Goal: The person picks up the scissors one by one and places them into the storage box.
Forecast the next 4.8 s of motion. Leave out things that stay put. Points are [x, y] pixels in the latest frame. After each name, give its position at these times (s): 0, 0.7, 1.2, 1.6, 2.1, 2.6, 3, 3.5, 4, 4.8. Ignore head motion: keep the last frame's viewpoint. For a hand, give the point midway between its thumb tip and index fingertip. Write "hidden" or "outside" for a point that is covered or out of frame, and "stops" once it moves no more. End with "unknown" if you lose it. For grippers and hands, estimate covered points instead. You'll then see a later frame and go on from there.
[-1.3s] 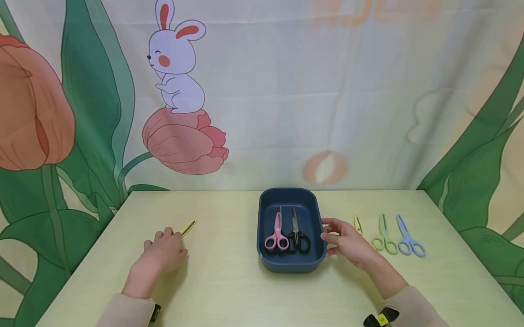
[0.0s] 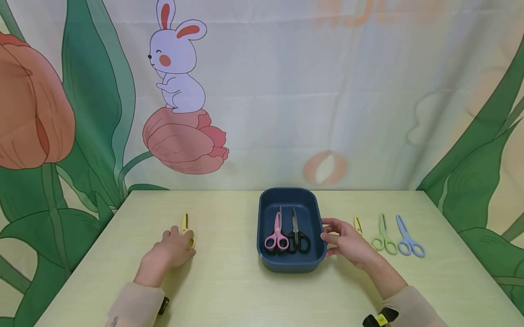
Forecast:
yellow craft scissors: [185, 230] [184, 229] [191, 223] [196, 217] [211, 212] [228, 209] [243, 209] [257, 207] [273, 210] [282, 217]
left hand: [195, 234] [195, 232] [201, 228] [206, 222] [218, 219] [233, 218] [244, 219] [258, 218] [272, 220] [280, 226]

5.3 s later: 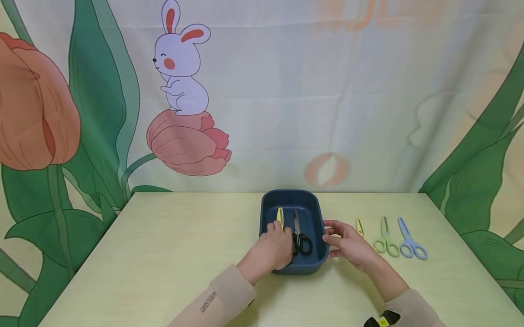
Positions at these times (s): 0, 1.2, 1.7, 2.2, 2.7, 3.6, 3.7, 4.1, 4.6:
left hand: [279, 232] [278, 229] [270, 218] [259, 213] [256, 214] stops
right hand: [309, 222] [309, 222] [310, 221] [314, 223] [317, 223] [325, 229] [327, 229] [331, 232] [327, 233]

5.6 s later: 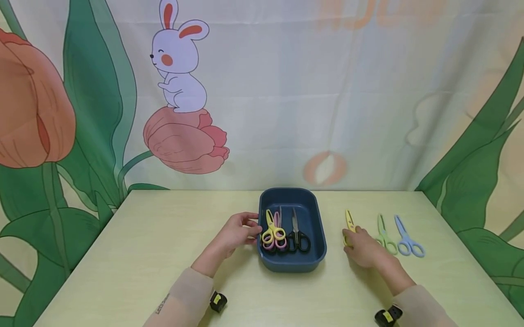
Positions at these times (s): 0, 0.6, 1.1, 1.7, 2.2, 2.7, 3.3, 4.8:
yellow craft scissors: [351, 226] [351, 226] [354, 223] [354, 216] [350, 211] [336, 205] [311, 208] [298, 225]
right hand: [329, 231] [331, 232] [333, 230] [336, 226] [330, 224] [320, 220] [298, 223] [284, 233]

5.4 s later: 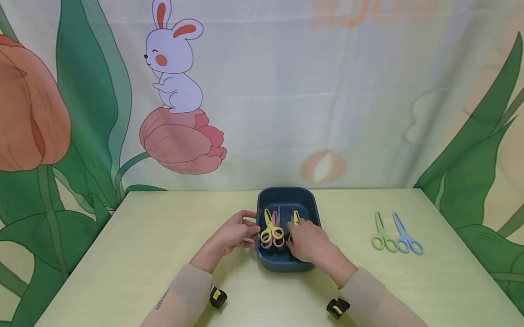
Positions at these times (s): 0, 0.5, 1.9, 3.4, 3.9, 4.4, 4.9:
right hand: [280, 228] [284, 214] [333, 214] unknown

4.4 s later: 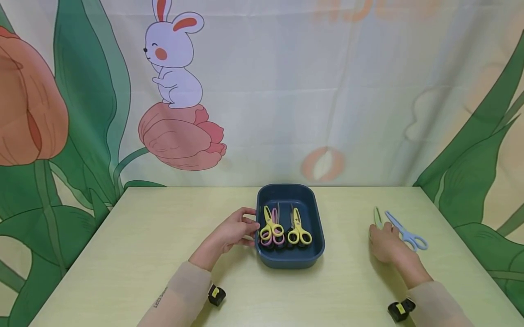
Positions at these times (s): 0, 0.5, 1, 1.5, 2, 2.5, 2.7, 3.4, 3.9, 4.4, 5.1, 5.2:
green craft scissors: [380, 224] [379, 222] [370, 214] [356, 209] [340, 205] [324, 206] [317, 207] [295, 212] [296, 218] [298, 223] stops
right hand: [356, 227] [355, 223] [347, 220] [333, 218] [320, 216] [308, 217] [301, 216] [282, 222] [282, 227] [282, 229] [279, 227] [280, 225]

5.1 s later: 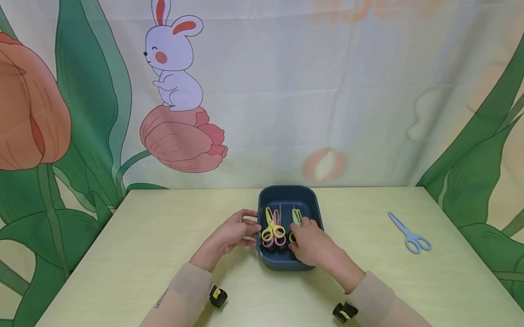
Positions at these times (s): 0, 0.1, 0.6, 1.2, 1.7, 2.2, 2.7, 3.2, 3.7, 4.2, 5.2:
light blue craft scissors: [408, 233] [408, 233] [408, 233] [408, 233] [408, 233] [408, 233] [408, 233] [408, 233] [406, 231] [397, 225] [397, 226]
right hand: [281, 228] [281, 226] [283, 222] [303, 210] [322, 206] [337, 214] [352, 222] [371, 222] [375, 234] [367, 223] [372, 227]

